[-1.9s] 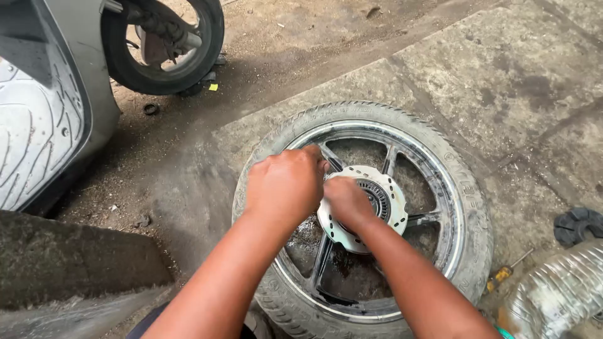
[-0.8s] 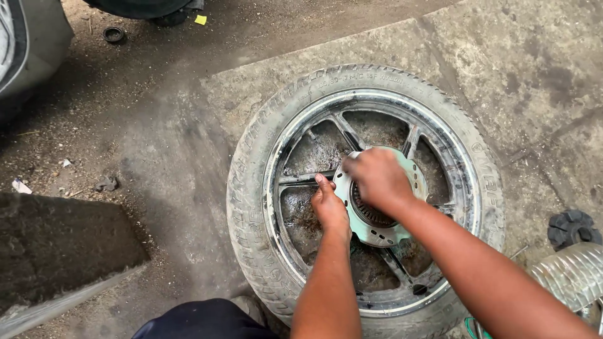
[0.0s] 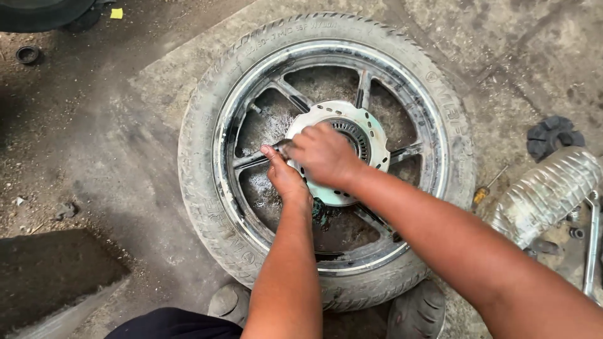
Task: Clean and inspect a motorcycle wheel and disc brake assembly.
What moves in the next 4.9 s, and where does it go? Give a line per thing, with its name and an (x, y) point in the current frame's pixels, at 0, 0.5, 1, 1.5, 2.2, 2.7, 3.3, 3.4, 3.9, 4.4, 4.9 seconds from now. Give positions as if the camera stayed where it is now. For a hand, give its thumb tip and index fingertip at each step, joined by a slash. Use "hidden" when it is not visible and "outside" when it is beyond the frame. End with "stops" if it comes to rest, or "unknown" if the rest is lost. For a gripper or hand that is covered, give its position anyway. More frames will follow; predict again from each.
small dark piece of sandpaper: (283, 148) (289, 147) (296, 138) (308, 128) (312, 128) (373, 125) (355, 119) (374, 136) (378, 188) (346, 208) (322, 192)
left hand: (263, 148)/(289, 159) (261, 150)/(293, 153) (264, 156)/(290, 162) (264, 154)/(289, 164) (267, 153)/(292, 164) (267, 152)/(291, 163) (280, 151)/(300, 153) (283, 149)/(300, 154) (286, 145)/(303, 156) (297, 149)/(308, 168) (296, 153)/(314, 167)
right hand: (303, 158)/(290, 151) (313, 154)/(294, 152) (315, 148)/(294, 140) (327, 133)/(306, 129) (321, 138)/(312, 132) (380, 141)/(369, 129) (372, 129)/(352, 125) (381, 146)/(363, 142) (394, 188)/(364, 189) (358, 221)/(339, 208) (330, 206)/(317, 195)

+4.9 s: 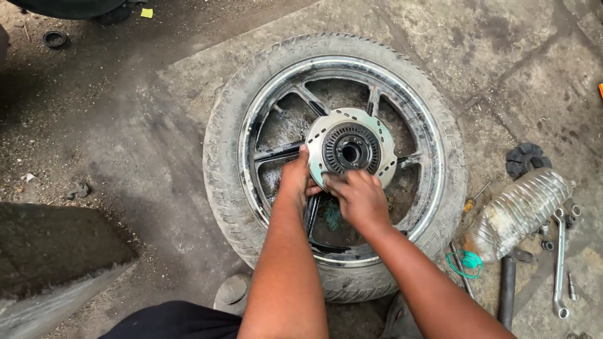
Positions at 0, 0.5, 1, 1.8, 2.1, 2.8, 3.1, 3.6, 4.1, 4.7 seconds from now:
small dark piece of sandpaper: (331, 179) (324, 174) (323, 144) (313, 147) (334, 136) (333, 128) (346, 123) (342, 127) (315, 142) (387, 151)
left hand: (304, 147)/(318, 162) (309, 148)/(321, 156) (300, 139)/(317, 150) (297, 139)/(316, 145) (294, 139)/(317, 143) (307, 137)/(318, 143) (302, 138)/(317, 141) (292, 134)/(316, 141) stops
right hand: (337, 192)/(326, 181) (330, 187)/(320, 177) (327, 154)/(319, 147) (326, 155)/(311, 150) (349, 144)/(331, 134) (340, 133)/(330, 129) (348, 126)/(346, 120) (349, 133)/(341, 124) (328, 147)/(313, 140) (393, 159)/(384, 146)

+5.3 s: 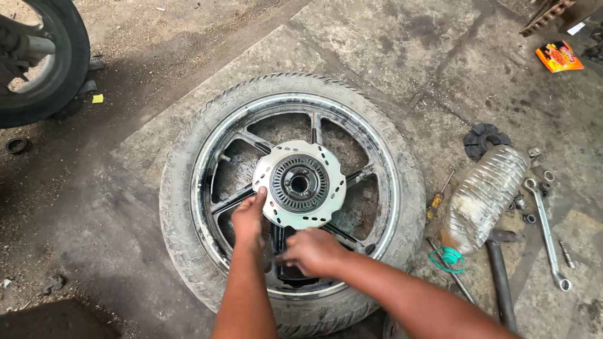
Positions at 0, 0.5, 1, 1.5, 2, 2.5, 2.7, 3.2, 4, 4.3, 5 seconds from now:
small dark piece of sandpaper: (281, 259) (371, 209) (370, 216) stops
white cloth with red stripe: hidden hidden hidden outside outside (563, 267) (546, 282) (473, 277) (462, 280) (597, 216) (519, 237)
left hand: (264, 189)/(267, 196) (297, 218)/(296, 218) (280, 219)/(284, 224) (281, 213)/(279, 214) (276, 208)/(268, 210) (404, 206)/(414, 205) (413, 202)/(419, 197) (317, 182)/(319, 176) (396, 186)/(409, 173) outside/(596, 198) (507, 289)/(492, 227)
right hand: (300, 250)/(284, 244) (381, 216)/(370, 212) outside (455, 221)/(448, 218) (494, 230)/(488, 218) (489, 163)/(479, 153) (497, 184)/(470, 167) (507, 242)/(479, 222) (471, 288)/(454, 253) (580, 202)/(505, 183) (504, 231)/(489, 203)

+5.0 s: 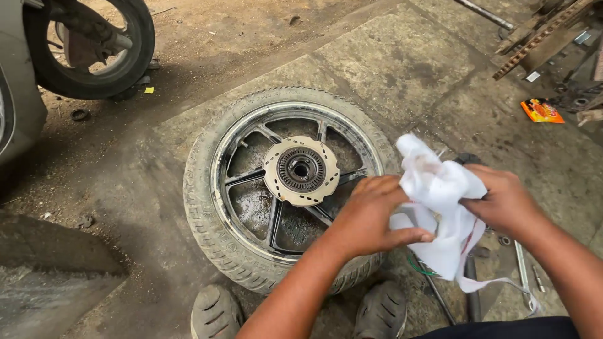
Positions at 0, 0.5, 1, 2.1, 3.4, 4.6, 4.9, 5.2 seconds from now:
white cloth with red stripe: (441, 207) (268, 195) (286, 182) (279, 183) (296, 214) (342, 137) (311, 176) (291, 181)
left hand: (419, 236)/(413, 190) (259, 167)/(253, 177) (279, 154)/(270, 149) (280, 169)/(270, 165) (306, 205)/(295, 207) (279, 175)/(266, 144) (286, 241)/(273, 226) (283, 245)/(279, 233)
right hand: (440, 211)/(428, 186) (373, 258)/(356, 234) (330, 152)/(340, 145) (329, 147)/(334, 150) (326, 150)/(331, 154) (365, 125)/(354, 93) (340, 185)/(309, 171) (287, 201)/(259, 174)

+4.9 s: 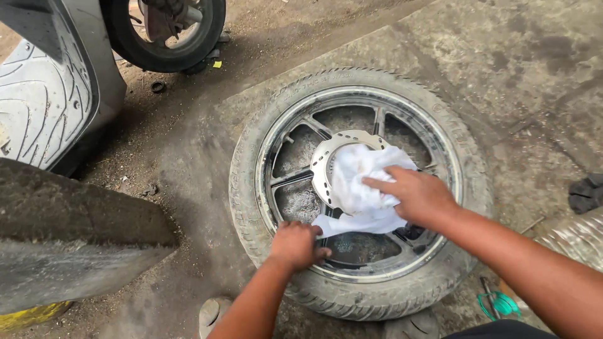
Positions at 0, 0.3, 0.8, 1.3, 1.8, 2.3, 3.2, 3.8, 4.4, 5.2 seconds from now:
white cloth with red stripe: (369, 186) (347, 184) (362, 207) (371, 206) (408, 177) (393, 180) (369, 169) (380, 169) (361, 176) (360, 165)
left hand: (328, 252)/(318, 231) (326, 252)/(325, 238) (326, 248)/(323, 241) (327, 247)/(324, 241) (330, 244)/(326, 240) (328, 242)/(322, 241) (325, 244)/(318, 245) (324, 243)/(318, 243) (323, 241)/(329, 206) (328, 245)/(332, 206)
right hand: (405, 204)/(368, 180) (338, 206)/(311, 172) (400, 230)/(368, 208) (396, 216)/(378, 206) (415, 182)/(415, 179) (397, 165)/(395, 169) (328, 155)/(337, 146) (350, 150)/(349, 134) (325, 166)/(325, 148) (329, 155)/(341, 132)

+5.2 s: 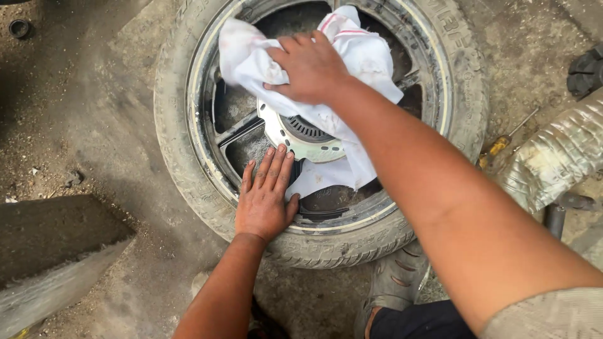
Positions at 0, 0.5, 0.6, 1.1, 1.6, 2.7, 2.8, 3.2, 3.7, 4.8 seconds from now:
white cloth with red stripe: (316, 89) (353, 105) (356, 106) (354, 98) (342, 88) (343, 87) (339, 84) (353, 97) (338, 88) (333, 74)
left hand: (296, 195)/(290, 152) (298, 193)/(297, 150) (299, 192)/(298, 149) (300, 192)/(299, 150) (298, 191)/(298, 149) (298, 190)/(298, 148) (297, 191)/(299, 149) (297, 189)/(300, 148) (295, 190)/(297, 147) (291, 183)/(291, 144)
right hand: (272, 84)/(282, 48) (338, 56)/(358, 53) (344, 62)/(358, 56) (356, 85)/(373, 49) (265, 97)/(268, 54) (281, 67)/(290, 51) (270, 79)/(278, 64) (338, 45)/(345, 31) (284, 65)/(296, 48) (258, 70)/(279, 65)

